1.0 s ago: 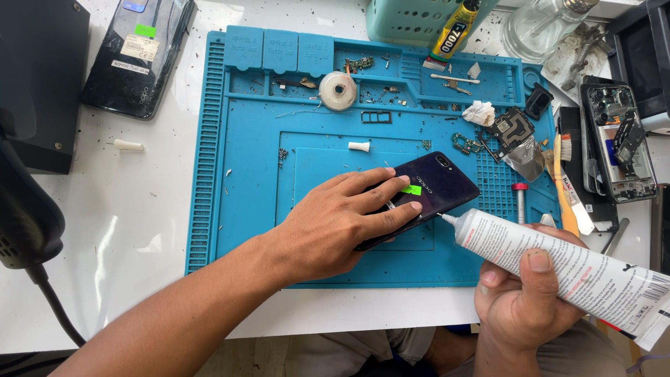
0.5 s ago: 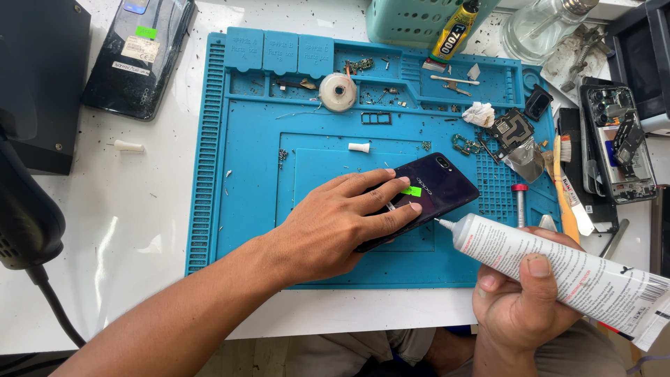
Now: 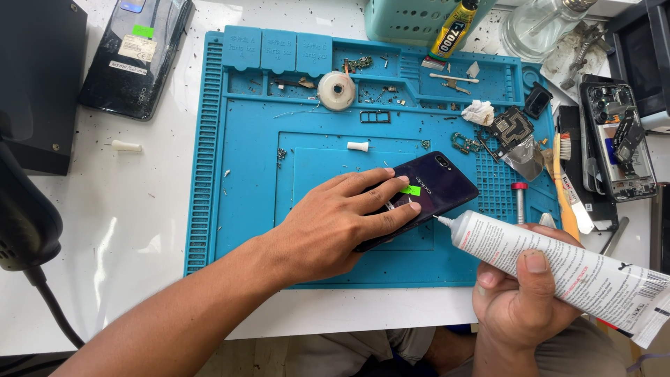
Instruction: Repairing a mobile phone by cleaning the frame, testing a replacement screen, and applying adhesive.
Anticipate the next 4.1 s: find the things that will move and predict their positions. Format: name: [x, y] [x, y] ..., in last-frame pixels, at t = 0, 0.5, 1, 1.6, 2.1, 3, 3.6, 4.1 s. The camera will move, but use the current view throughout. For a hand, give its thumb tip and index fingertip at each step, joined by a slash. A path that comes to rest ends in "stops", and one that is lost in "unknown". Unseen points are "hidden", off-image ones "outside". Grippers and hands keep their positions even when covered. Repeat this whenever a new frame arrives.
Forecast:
white adhesive tube: [557, 271] [564, 270] [570, 269] [575, 268] [580, 267] [567, 267] stops
right hand: [532, 257]/[534, 237] [538, 253]/[547, 235] [542, 250]/[555, 237] [550, 248]/[560, 238] [556, 245]/[575, 237] [542, 252]/[552, 236] stops

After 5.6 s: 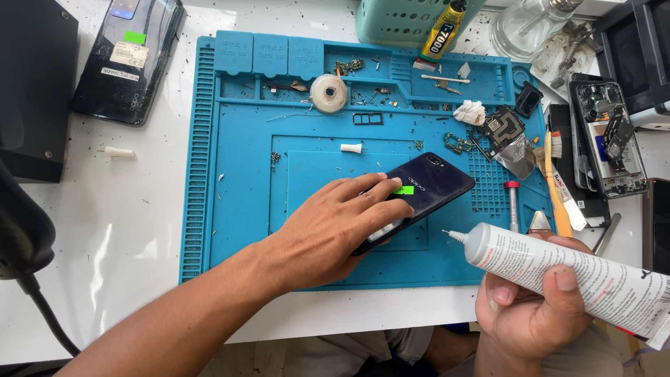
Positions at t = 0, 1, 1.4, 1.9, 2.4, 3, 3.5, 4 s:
white adhesive tube: [574, 276] [537, 264] [534, 257] [530, 252] [528, 264] [518, 264] [525, 261] [512, 262]
left hand: [366, 240]/[408, 210] [375, 249]/[410, 218] [374, 245]/[410, 216] [380, 241]/[409, 215] stops
right hand: [557, 275]/[555, 248] [523, 260]/[518, 238] [529, 256]/[517, 232] [534, 252]/[516, 229] [512, 260]/[513, 238] [501, 260]/[499, 235] [508, 258]/[512, 236] [498, 258]/[528, 231]

